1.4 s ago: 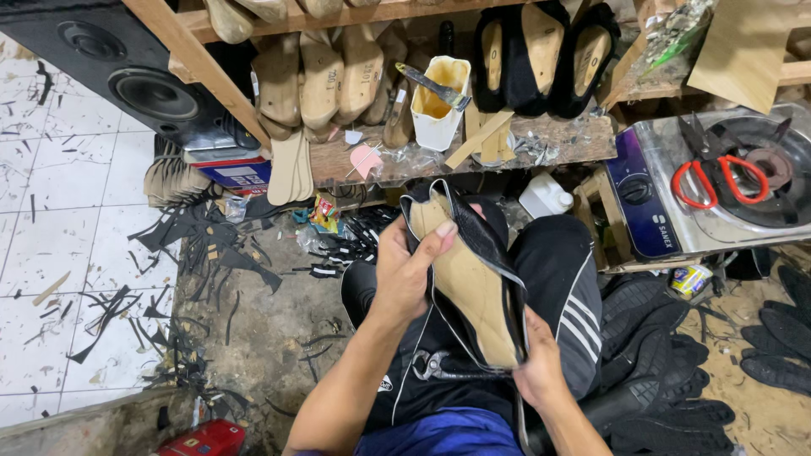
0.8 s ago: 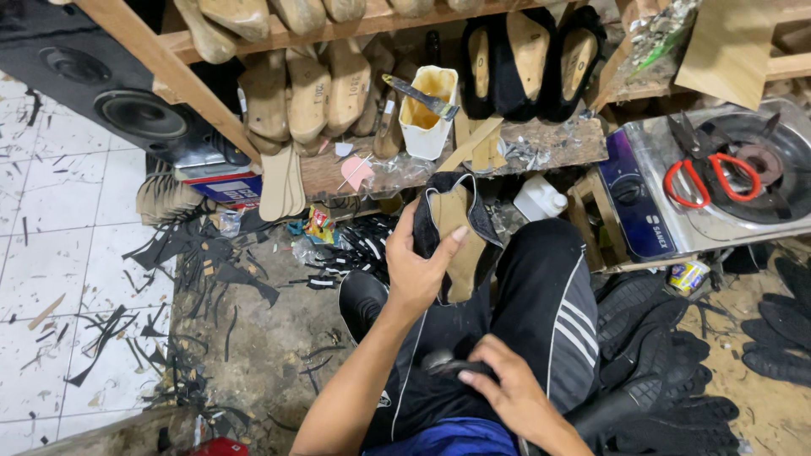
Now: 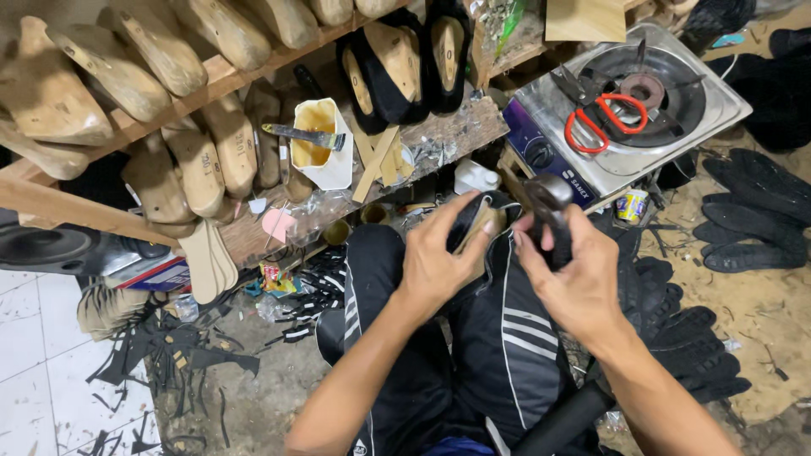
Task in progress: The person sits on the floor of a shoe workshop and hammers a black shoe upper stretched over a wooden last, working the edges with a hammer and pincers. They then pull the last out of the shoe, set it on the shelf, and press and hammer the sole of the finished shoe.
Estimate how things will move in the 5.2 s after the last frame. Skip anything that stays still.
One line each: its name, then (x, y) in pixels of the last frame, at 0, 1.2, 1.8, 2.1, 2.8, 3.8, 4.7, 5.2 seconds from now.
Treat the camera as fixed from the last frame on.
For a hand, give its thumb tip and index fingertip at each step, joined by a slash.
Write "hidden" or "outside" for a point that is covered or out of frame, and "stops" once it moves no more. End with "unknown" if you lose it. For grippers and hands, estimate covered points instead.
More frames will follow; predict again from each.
black shoe upper on a wooden last: (476, 231) (448, 261) (460, 252) (463, 252) (470, 246) (469, 248) stops
metal pincers with dark handles: (553, 222) (540, 275) (513, 274) (518, 265) (521, 247) (507, 248) stops
left hand: (488, 228)/(473, 191) (477, 259)/(474, 224) (478, 258)/(488, 208) (486, 254)/(497, 206) (489, 246)/(491, 198) (473, 237)/(479, 204) (475, 232)/(476, 209) (476, 231)/(481, 213)
right hand: (519, 238)/(531, 228) (540, 283)/(526, 289) (506, 272)/(493, 277) (503, 265)/(503, 279) (519, 269)/(530, 261) (540, 274)/(532, 255) (519, 271)/(531, 258) (509, 267)/(526, 254)

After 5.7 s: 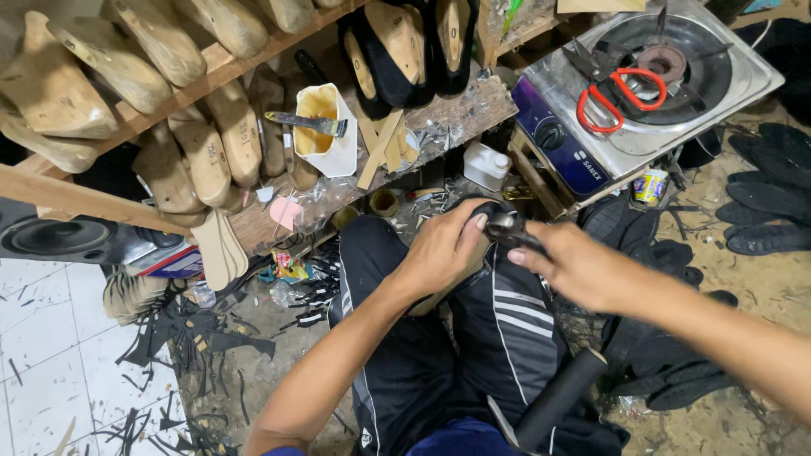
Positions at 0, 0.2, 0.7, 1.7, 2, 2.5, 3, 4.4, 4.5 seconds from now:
black shoe upper on a wooden last: (466, 251) (462, 258) (457, 263) (473, 296) (472, 294) (475, 305) stops
metal pincers with dark handles: (517, 233) (511, 236) (512, 241) (483, 420) stops
hammer with flat metal head and black handle: (555, 399) (555, 399) (555, 399) (586, 282) (648, 311) (495, 249) (498, 280) (535, 330) (549, 391)
left hand: (482, 218)/(491, 197) (484, 214)/(495, 202) (490, 218)/(500, 217) (481, 253)/(484, 231) (477, 252)/(481, 228) (479, 252)/(477, 223) (422, 216)/(479, 217) (473, 269)/(472, 247) (470, 271)/(468, 262)
right hand: (516, 259)/(513, 244) (504, 259)/(515, 241) (505, 260)/(510, 249) (567, 319)/(578, 296) (564, 302)/(555, 299) (498, 277)/(500, 246) (506, 295)/(503, 269) (555, 341)/(543, 322) (597, 391)/(573, 363)

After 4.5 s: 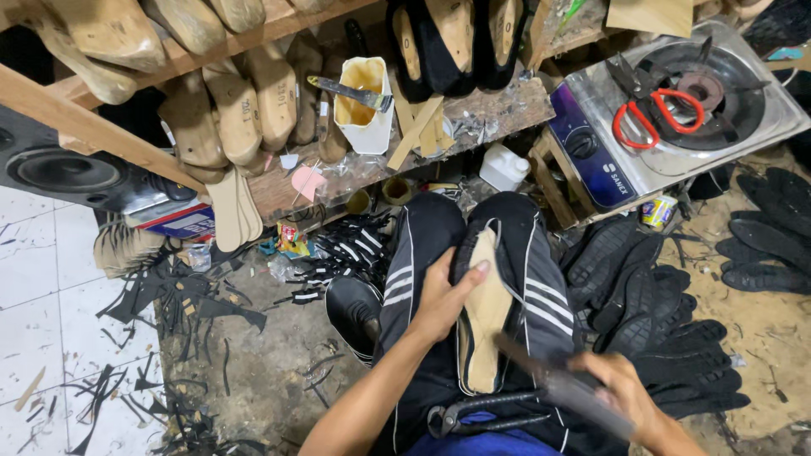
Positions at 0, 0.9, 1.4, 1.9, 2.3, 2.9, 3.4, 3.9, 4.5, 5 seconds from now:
black shoe upper on a wooden last: (485, 307) (463, 202) (451, 192) (463, 197) (474, 204) (471, 201) (465, 197) (474, 197) (503, 213) (478, 204)
metal pincers with dark handles: (482, 417) (464, 406) (444, 393) (490, 363) (548, 365) (552, 186) (506, 168) (551, 180) (553, 235) (514, 199)
hammer with flat metal head and black handle: (570, 386) (607, 403) stops
left hand: (485, 266)/(483, 258) (466, 194)/(441, 175) (447, 181)/(419, 170) (460, 192)/(433, 165) (471, 193)/(443, 168) (482, 209)/(437, 164) (455, 193)/(447, 162) (469, 195)/(451, 155) (485, 208)/(504, 170) (459, 192)/(481, 157)
right hand: (598, 397)/(574, 369) (473, 418)/(476, 387) (465, 399)/(469, 386) (502, 361)/(479, 352) (554, 355)/(536, 337) (489, 217)/(525, 191) (477, 199)/(497, 173) (513, 196)/(539, 190) (544, 275)/(527, 260) (547, 227)/(533, 206)

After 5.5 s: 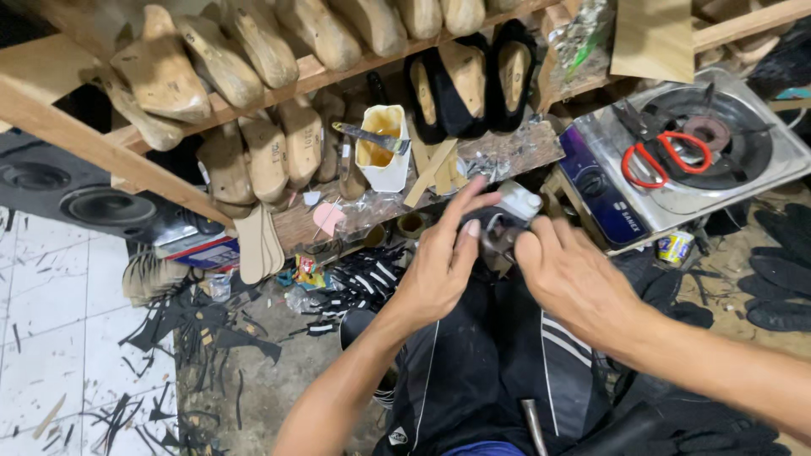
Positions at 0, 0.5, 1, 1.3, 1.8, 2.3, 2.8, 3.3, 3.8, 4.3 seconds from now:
black shoe upper on a wooden last: (488, 241) (488, 238) (481, 243) (481, 246) (481, 248) (486, 254) (473, 257) (479, 252) (475, 247) (474, 248)
metal pincers with dark handles: (514, 246) (511, 251) (503, 253) (522, 252) (511, 217) (507, 267) (494, 266) (497, 263) (491, 264) (482, 267)
left hand: (474, 226)/(479, 174) (474, 226)/(471, 167) (470, 232)/(463, 173) (462, 236)/(453, 167) (469, 244)/(462, 176) (470, 248)/(463, 179) (461, 252)/(454, 188) (460, 251)/(456, 187) (463, 243)/(456, 185) (468, 239)/(462, 182)
right hand: (537, 268)/(534, 251) (524, 271)/(518, 248) (523, 280)/(517, 263) (513, 284)/(521, 277) (492, 244)/(507, 204) (542, 302)/(528, 280) (531, 293)/(527, 276) (520, 299)/(521, 279) (500, 293)/(511, 272) (514, 297)/(514, 274)

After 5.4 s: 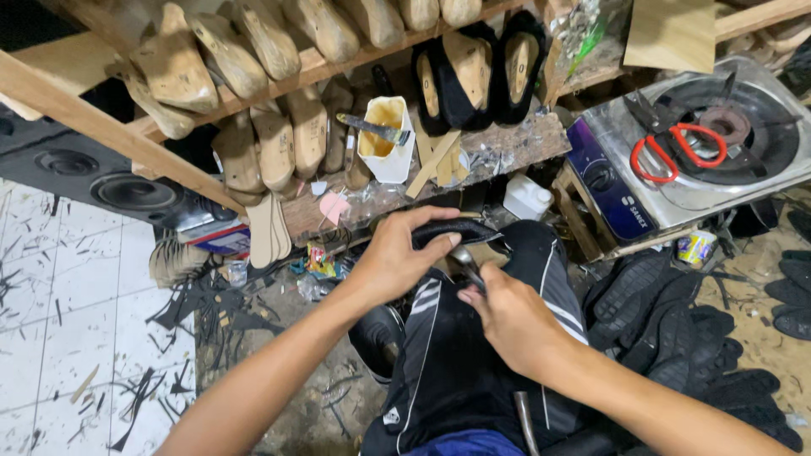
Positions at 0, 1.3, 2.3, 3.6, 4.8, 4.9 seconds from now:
black shoe upper on a wooden last: (456, 243) (506, 314) (503, 329) (491, 240) (494, 269) (515, 276)
metal pincers with dark handles: (470, 270) (452, 441) stops
hammer with flat metal head and black handle: (593, 433) (609, 400) (536, 255) (640, 272) outside outside
left hand: (453, 241)/(452, 216) (489, 219)/(531, 253) (478, 223)/(529, 251) (513, 237)/(506, 192) (433, 246)/(455, 200) (441, 234)/(449, 181)
right hand: (468, 287)/(485, 280) (619, 436)/(617, 414) (542, 271)/(552, 244) (589, 281)/(615, 226) (601, 353)/(564, 312) (591, 351)/(570, 299)

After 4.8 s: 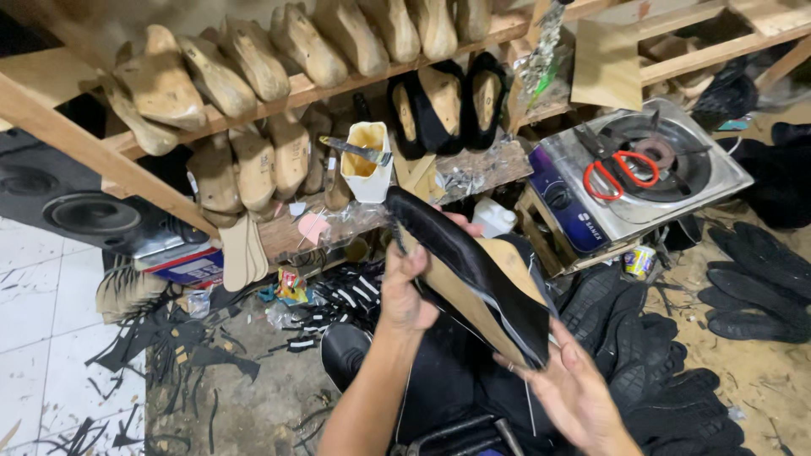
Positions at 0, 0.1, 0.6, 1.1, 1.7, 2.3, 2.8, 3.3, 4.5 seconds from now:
black shoe upper on a wooden last: (475, 279) (496, 283) (475, 256) (498, 293) (482, 306) (482, 293) (475, 250) (453, 225) (470, 227)
metal pincers with dark handles: (450, 440) (450, 440) (450, 440) (450, 440) (450, 440) (450, 440) (450, 440) (433, 455) (495, 265)
left hand: (424, 254)/(440, 213) (431, 242)/(434, 196) (472, 289)/(462, 241) (507, 312)/(489, 233) (489, 294)/(483, 237) (492, 309)/(484, 240) (483, 274)/(479, 214) (464, 226)/(444, 165) (468, 242)/(476, 193)
right hand: (574, 354)/(538, 320) (567, 351)/(543, 306) (506, 362)/(516, 370) (489, 289)/(500, 229) (481, 281)/(489, 241) (487, 292)/(487, 248) (474, 272)/(483, 220) (451, 454)/(442, 430) (476, 286)/(481, 272)

